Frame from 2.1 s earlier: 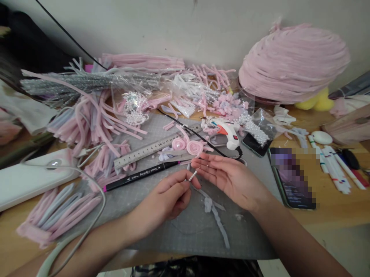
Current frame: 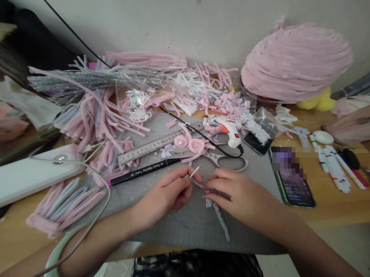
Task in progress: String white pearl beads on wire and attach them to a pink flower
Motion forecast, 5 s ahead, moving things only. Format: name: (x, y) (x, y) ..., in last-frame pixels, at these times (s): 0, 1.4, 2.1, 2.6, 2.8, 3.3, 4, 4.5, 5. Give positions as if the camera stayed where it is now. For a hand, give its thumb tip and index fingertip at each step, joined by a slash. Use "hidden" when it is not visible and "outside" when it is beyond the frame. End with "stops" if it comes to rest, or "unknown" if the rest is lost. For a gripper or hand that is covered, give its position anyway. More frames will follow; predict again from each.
left hand: (193, 178)/(199, 183) (195, 180)/(200, 188) (195, 182)/(200, 191) stops
right hand: (206, 193)/(204, 194) (205, 167)/(204, 167) (207, 169)/(205, 168) (206, 168)/(205, 168) (205, 168)/(206, 168) (206, 168)/(206, 167) (206, 164)/(204, 167) (206, 163)/(202, 169) (204, 163)/(201, 170)

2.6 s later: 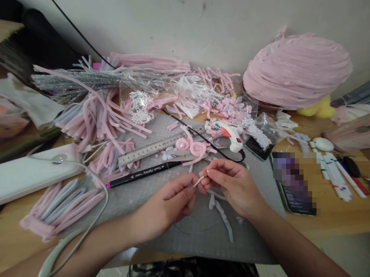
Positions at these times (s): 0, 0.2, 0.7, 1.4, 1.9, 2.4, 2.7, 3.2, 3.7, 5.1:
wire strung with white pearl beads: (198, 182) (198, 181) (199, 181) (200, 181) (200, 180) (199, 180) (199, 181) (197, 178) (196, 174) (192, 170)
left hand: (198, 186)/(201, 197) (198, 186)/(201, 197) (199, 186)/(200, 198) (199, 187)/(199, 199) (200, 186)/(199, 197) (200, 186)/(200, 198) (198, 186)/(200, 199) (198, 184)/(200, 193) (197, 182)/(198, 182) (196, 176)/(197, 180)
right hand: (209, 172)/(207, 172) (208, 172)/(208, 172) (209, 172)/(208, 172) (209, 169)/(207, 171) (209, 168)/(204, 173) (207, 168)/(204, 174) (208, 169)/(205, 174) (201, 180)/(199, 182) (238, 163)/(235, 170) (178, 80)/(177, 79)

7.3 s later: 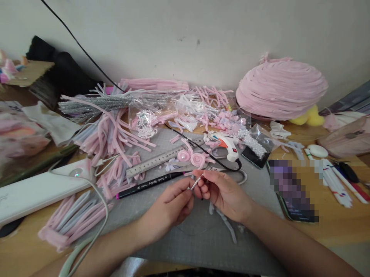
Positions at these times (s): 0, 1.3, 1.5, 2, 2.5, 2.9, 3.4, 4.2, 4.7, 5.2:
left hand: (196, 190)/(198, 198) (196, 192)/(201, 190) (196, 192)/(201, 191) (195, 193)/(201, 194) (195, 192)/(200, 195) (196, 193)/(201, 197) (194, 194)/(201, 197) (195, 195)/(202, 201) stops
right hand: (202, 173)/(193, 175) (208, 176)/(203, 169) (206, 172)/(203, 168) (205, 170)/(202, 176) (203, 170)/(200, 182) (203, 172)/(202, 184) (203, 177)/(200, 176) (203, 183)/(200, 179) (202, 182)/(201, 178) (201, 182)/(203, 182)

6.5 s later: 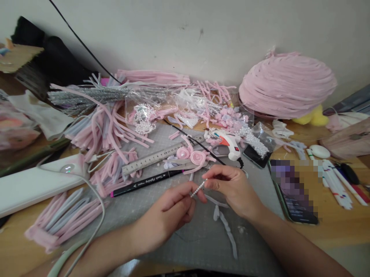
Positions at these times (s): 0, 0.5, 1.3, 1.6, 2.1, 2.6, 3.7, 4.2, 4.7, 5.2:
wire strung with white pearl beads: (198, 189) (198, 189) (198, 188) (198, 187) (199, 188) (199, 188) (198, 188) (196, 186) (197, 182) (198, 178)
left hand: (197, 196)/(204, 204) (197, 196)/(205, 206) (195, 197)/(204, 202) (196, 194)/(203, 198) (197, 195)/(202, 199) (196, 195)/(203, 201) (198, 197)/(203, 201) (199, 192)/(202, 193) (198, 180)/(202, 186) (198, 182)/(200, 185)
right hand: (202, 183)/(202, 179) (203, 183)/(202, 179) (212, 174)/(206, 159) (211, 170)/(208, 166) (208, 171)/(207, 178) (207, 173)/(203, 182) (205, 174)/(201, 181) (200, 177)/(198, 183) (201, 172)/(194, 181) (208, 167)/(199, 175)

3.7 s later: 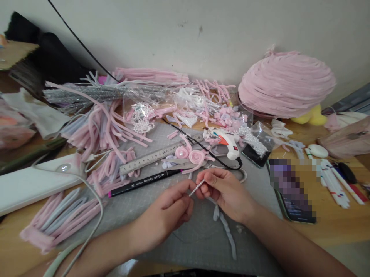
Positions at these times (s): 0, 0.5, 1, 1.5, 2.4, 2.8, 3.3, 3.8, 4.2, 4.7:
wire strung with white pearl beads: (197, 188) (194, 186) (195, 182) (197, 178) (192, 179) (194, 182) (199, 180) (198, 183) stops
left hand: (196, 197)/(201, 200) (197, 192)/(201, 193) (196, 179)/(201, 186) (196, 182)/(198, 185) (193, 180)/(200, 177) (194, 180)/(199, 179) (202, 191)/(203, 193) (203, 189)/(204, 191) (203, 190)/(205, 192) (203, 192)/(208, 192)
right hand: (204, 174)/(199, 181) (198, 177)/(196, 182) (199, 171)/(192, 180) (206, 167)/(198, 174) (252, 195)/(248, 190) (253, 194)/(247, 197) (208, 176)/(200, 176) (207, 178)/(198, 180) (204, 181)/(198, 181) (208, 178)/(200, 182)

